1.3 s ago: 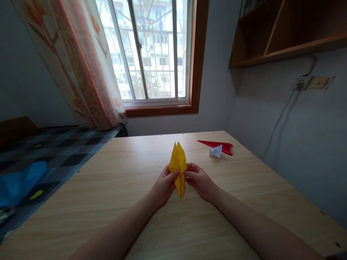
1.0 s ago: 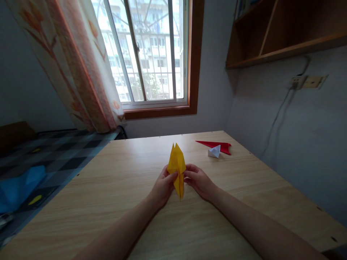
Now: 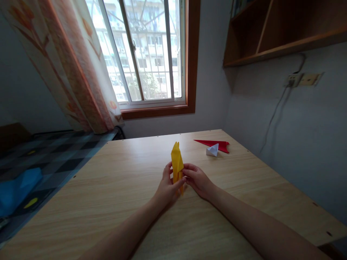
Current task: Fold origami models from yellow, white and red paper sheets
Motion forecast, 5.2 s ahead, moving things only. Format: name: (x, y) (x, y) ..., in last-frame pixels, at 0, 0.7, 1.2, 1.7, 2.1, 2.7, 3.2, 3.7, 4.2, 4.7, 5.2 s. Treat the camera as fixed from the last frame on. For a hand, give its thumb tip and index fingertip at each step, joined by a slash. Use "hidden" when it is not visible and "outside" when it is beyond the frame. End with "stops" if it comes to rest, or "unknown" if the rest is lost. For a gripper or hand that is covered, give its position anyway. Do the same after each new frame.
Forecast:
yellow origami paper: (177, 166) (180, 169) (179, 173) (180, 171) (182, 172) (184, 174) (184, 177) (180, 171) (176, 163) stops
left hand: (186, 177)/(176, 162) (181, 174)/(177, 167) (180, 173)/(177, 169) (174, 171)/(171, 165) (175, 170)/(173, 165) (180, 180)/(182, 169) (181, 180)/(185, 173) (174, 172)/(171, 170) (171, 167)/(170, 167) (169, 165)/(169, 168) (163, 162)/(165, 165)
right hand: (182, 170)/(180, 167) (182, 172)/(181, 167) (183, 173)/(180, 166) (189, 168)/(187, 162) (190, 167)/(188, 162) (190, 172)/(188, 170) (192, 174)/(191, 173) (193, 170)/(191, 169) (186, 168)/(187, 161) (186, 169)/(188, 169) (190, 164)/(191, 163)

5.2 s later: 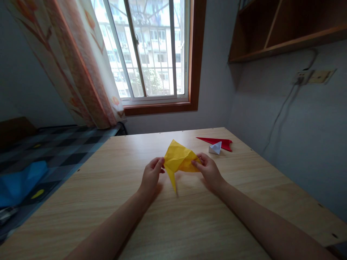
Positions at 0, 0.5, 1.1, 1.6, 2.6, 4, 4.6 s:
yellow origami paper: (179, 158) (186, 154) (182, 155) (177, 160) (183, 162) (183, 165) (185, 173)
left hand: (166, 158)/(168, 161) (179, 171)/(179, 164) (159, 155)/(158, 152) (149, 149)/(144, 142) (165, 159)/(189, 168) (167, 162)/(165, 155) (171, 165)/(168, 157)
right hand: (192, 161)/(193, 160) (195, 158)/(196, 157) (199, 155)/(198, 152) (196, 159)/(193, 153) (198, 157)/(197, 150) (197, 155)/(195, 153) (199, 153)/(197, 153)

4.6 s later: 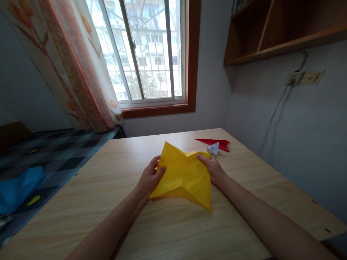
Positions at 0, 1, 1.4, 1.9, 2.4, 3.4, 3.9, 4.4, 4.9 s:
yellow origami paper: (183, 175) (187, 166) (174, 149) (163, 147) (132, 158) stops
white origami paper: (213, 149) (213, 149) (213, 149) (213, 149) (213, 149) (175, 174) (174, 170) (179, 172) (183, 165)
left hand: (169, 167)/(167, 159) (170, 166)/(171, 165) (158, 158)/(156, 163) (145, 153)/(144, 158) (117, 162)/(111, 153) (179, 168)/(182, 170) (177, 169)/(179, 170) (180, 171)/(181, 171) (179, 173)/(176, 163)
right hand: (197, 155)/(195, 154) (202, 151)/(202, 150) (193, 160)/(188, 156) (192, 160)/(192, 161) (211, 153)/(211, 146) (180, 182)/(178, 183) (187, 173)/(180, 173) (188, 169)/(184, 162) (188, 166)/(187, 161)

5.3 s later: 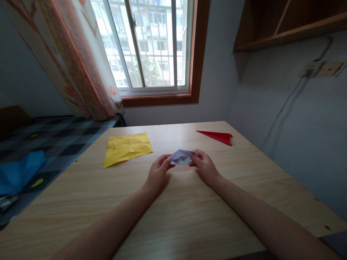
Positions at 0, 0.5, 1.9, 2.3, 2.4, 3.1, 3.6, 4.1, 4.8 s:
white origami paper: (182, 157) (186, 159) (187, 161) (184, 157) (182, 162) (178, 169) (180, 172) (190, 166) (184, 164)
left hand: (173, 158)/(175, 157) (176, 163)/(180, 162) (185, 185)/(193, 184) (180, 178)/(187, 176) (177, 168)/(181, 164) (177, 167)/(179, 156) (178, 171)/(187, 161) (182, 172)/(189, 160) (177, 161)/(182, 158)
right hand: (189, 154)/(188, 154) (190, 154)/(189, 156) (191, 152)/(190, 160) (193, 149)/(192, 155) (189, 154)/(189, 158) (186, 162)/(186, 162) (182, 162)/(178, 162) (198, 148)/(196, 148) (196, 152)/(194, 148)

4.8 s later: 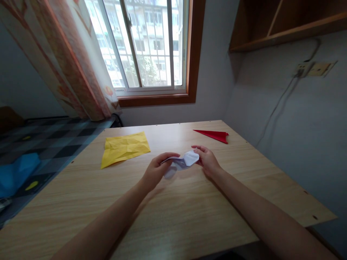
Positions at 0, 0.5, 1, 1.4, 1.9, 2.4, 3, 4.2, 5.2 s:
white origami paper: (182, 162) (167, 159) (167, 169) (171, 168) (180, 159) (176, 158) (178, 156) (179, 161) (176, 149)
left hand: (174, 160)/(179, 157) (171, 157)/(173, 156) (175, 167)/(178, 168) (176, 170)/(181, 173) (174, 155)/(174, 161) (175, 159)/(175, 157) (176, 159)/(177, 160) (174, 161)/(174, 158) (169, 154)/(165, 153)
right hand: (193, 151)/(191, 147) (188, 155)/(182, 151) (178, 165)/(176, 155) (178, 164)/(176, 159) (183, 156)/(183, 152) (184, 157)/(182, 149) (186, 155)/(184, 149) (182, 161)/(182, 148) (192, 148)/(193, 149)

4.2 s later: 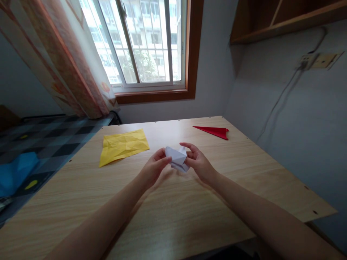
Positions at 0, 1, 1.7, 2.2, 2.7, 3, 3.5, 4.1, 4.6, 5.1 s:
white origami paper: (178, 158) (176, 146) (168, 146) (161, 142) (168, 145) (173, 148) (173, 151) (173, 158) (177, 152) (173, 158)
left hand: (173, 158)/(173, 155) (168, 151)/(164, 150) (158, 145)/(155, 145) (156, 144)/(153, 144) (162, 148)/(159, 146) (161, 147)/(158, 147) (153, 145)/(148, 144) (156, 150)/(155, 149) (170, 166)/(170, 153) unknown
right hand: (181, 159)/(181, 145) (192, 145)/(192, 146) (183, 152)/(182, 151) (185, 155)/(186, 141) (190, 151)/(186, 148) (195, 144)/(193, 147) (193, 150)/(193, 146) (187, 152)/(185, 151) (189, 151)/(188, 148) (185, 154)/(185, 149)

